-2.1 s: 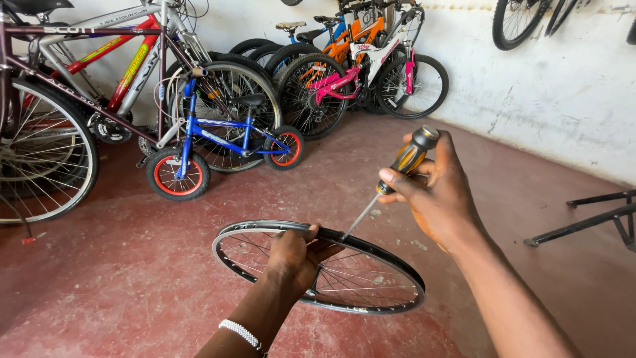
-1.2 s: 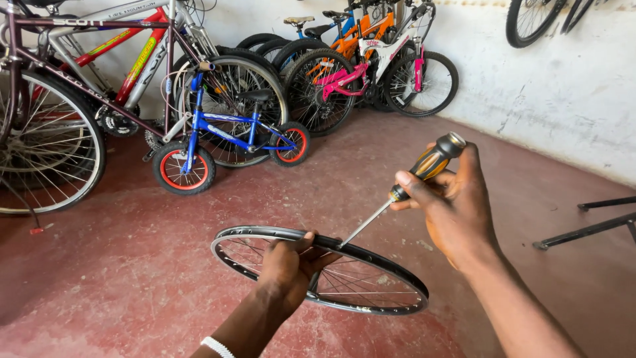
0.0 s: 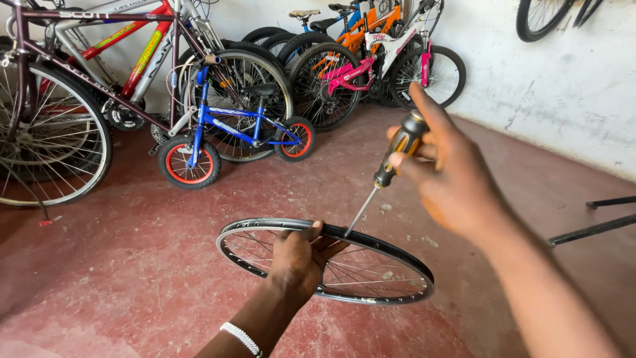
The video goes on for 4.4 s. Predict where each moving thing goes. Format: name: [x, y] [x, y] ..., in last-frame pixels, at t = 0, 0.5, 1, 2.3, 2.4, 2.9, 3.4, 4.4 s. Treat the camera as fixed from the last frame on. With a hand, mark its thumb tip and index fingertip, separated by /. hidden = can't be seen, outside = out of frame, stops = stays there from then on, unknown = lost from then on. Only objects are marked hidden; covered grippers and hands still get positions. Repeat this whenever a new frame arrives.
spoked bicycle wheel without tire: [325, 263] [332, 265] [331, 264] [334, 268] [335, 266] stops
screwdriver with black and yellow handle: [384, 176] [397, 163] [411, 165] [406, 164] [410, 165] stops
left hand: [316, 224]/[316, 224] [336, 218]/[331, 220] [334, 216]/[327, 216] [337, 219]/[336, 220] [336, 216]/[337, 219] [342, 217]/[340, 217] [338, 215]/[334, 218] [341, 214]/[340, 215]
right hand: [397, 166]/[415, 85] [404, 135]/[423, 77] [415, 142]/[432, 97] [404, 141]/[433, 106] [409, 141]/[444, 112] [413, 126]/[453, 115] [432, 131]/[433, 107] [403, 124]/[448, 102]

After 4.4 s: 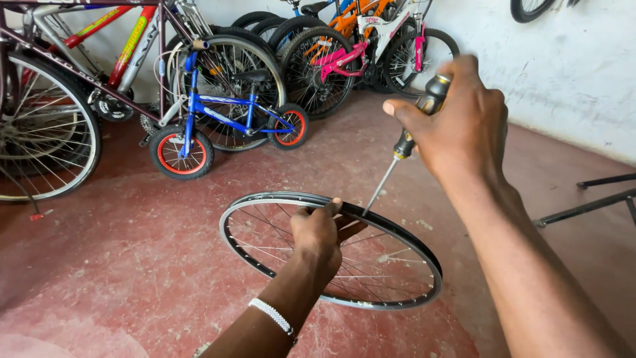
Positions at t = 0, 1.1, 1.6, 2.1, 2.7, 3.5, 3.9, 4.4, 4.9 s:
spoked bicycle wheel without tire: [331, 252] [322, 248] [319, 250] [324, 247] [316, 249] [308, 257] [310, 259] [308, 256] [305, 254]
screwdriver with black and yellow handle: [403, 147] [395, 149] [390, 149] [400, 146] [408, 147] [385, 163] [378, 155] [371, 149] [350, 155]
left hand: [333, 201]/[332, 202] [320, 195]/[320, 198] [317, 197]/[317, 199] [324, 196]/[322, 197] [304, 191]/[294, 197] [301, 196]/[299, 213] [290, 197]/[297, 208] [289, 193]/[295, 203] [284, 192]/[293, 203]
right hand: [394, 105]/[439, 80] [391, 120]/[415, 109] [400, 122]/[395, 88] [399, 96]/[430, 130] [416, 104]/[425, 116] [385, 136]/[395, 135] [384, 139]/[398, 116] [369, 135]/[394, 103] [338, 146]/[371, 113]

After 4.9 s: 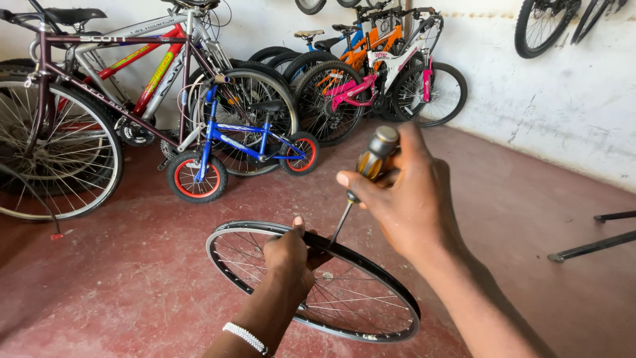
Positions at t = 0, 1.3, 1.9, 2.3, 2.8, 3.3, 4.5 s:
screwdriver with black and yellow handle: [357, 190] [374, 183] [376, 188] [372, 186] [380, 184] [385, 189] [387, 180]
left hand: [294, 219]/[303, 230] [314, 217]/[317, 227] [308, 214]/[311, 223] [312, 213]/[315, 222] [313, 213]/[315, 223] [309, 213]/[311, 224] [326, 220]/[319, 225]
right hand: [345, 181]/[376, 152] [374, 160]/[391, 102] [369, 152]/[403, 154] [359, 160]/[395, 158] [367, 149]/[400, 107] [383, 149]/[412, 154] [403, 160]/[404, 127]

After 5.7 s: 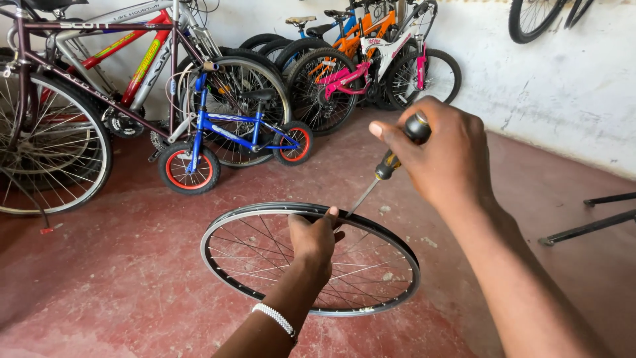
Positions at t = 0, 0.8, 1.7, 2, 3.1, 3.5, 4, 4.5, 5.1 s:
screwdriver with black and yellow handle: [386, 167] [386, 165] [393, 168] [387, 167] [383, 168] [392, 170] [386, 170] [387, 167] [403, 168]
right hand: [378, 127]/[406, 136] [395, 130]/[403, 122] [398, 138]/[431, 147] [390, 148]/[405, 138] [381, 121]/[428, 150] [388, 142]/[404, 140] [390, 124]/[428, 148] [394, 142]/[402, 131] [407, 141]/[434, 112]

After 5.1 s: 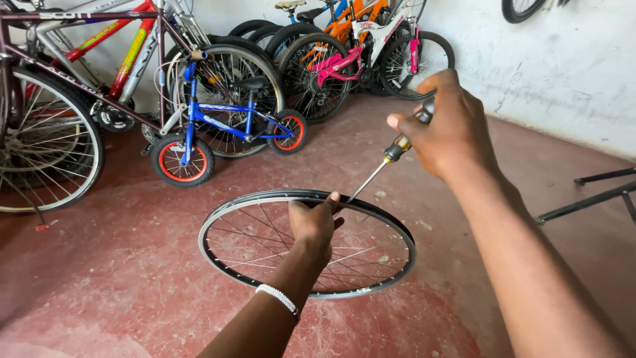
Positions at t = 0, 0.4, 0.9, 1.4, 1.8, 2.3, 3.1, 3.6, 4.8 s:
spoked bicycle wheel without tire: [307, 244] [308, 245] [309, 246] [309, 246] [311, 246] [297, 248] [286, 257] [332, 251] [338, 251]
screwdriver with black and yellow handle: [395, 150] [381, 151] [396, 151] [390, 152] [389, 148] [421, 155] [413, 159] [409, 158] [389, 169]
left hand: [334, 197]/[319, 197] [334, 193]/[317, 198] [342, 194]/[324, 201] [337, 195]/[320, 202] [345, 194]/[326, 200] [307, 192]/[295, 199] [304, 210]/[313, 221] [315, 217]/[331, 215] [325, 224]/[344, 220]
right hand: [399, 122]/[425, 92] [389, 123]/[396, 120] [393, 108]/[422, 100] [396, 116]/[430, 121] [379, 125]/[401, 121] [437, 129]/[446, 132] [432, 131]/[439, 138] [423, 138]/[417, 129] [378, 148]/[403, 141]

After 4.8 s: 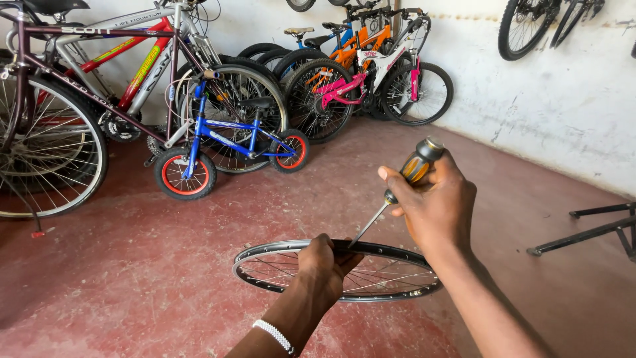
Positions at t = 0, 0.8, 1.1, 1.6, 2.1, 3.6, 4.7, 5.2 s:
screwdriver with black and yellow handle: [394, 195] [379, 194] [374, 194] [388, 187] [399, 193] [399, 197] [382, 187] [382, 193]
left hand: [327, 244]/[346, 240] [333, 244]/[340, 240] [337, 246]/[349, 241] [341, 247]/[353, 240] [337, 244]/[348, 238] [339, 246]/[351, 240] [343, 246]/[354, 239] [346, 254]/[354, 245]
right hand: [384, 174]/[408, 169] [363, 185]/[411, 118] [360, 184]/[382, 182] [377, 173]/[411, 126] [390, 173]/[431, 164] [385, 182]/[429, 167] [383, 171]/[400, 115] [375, 185]/[396, 122]

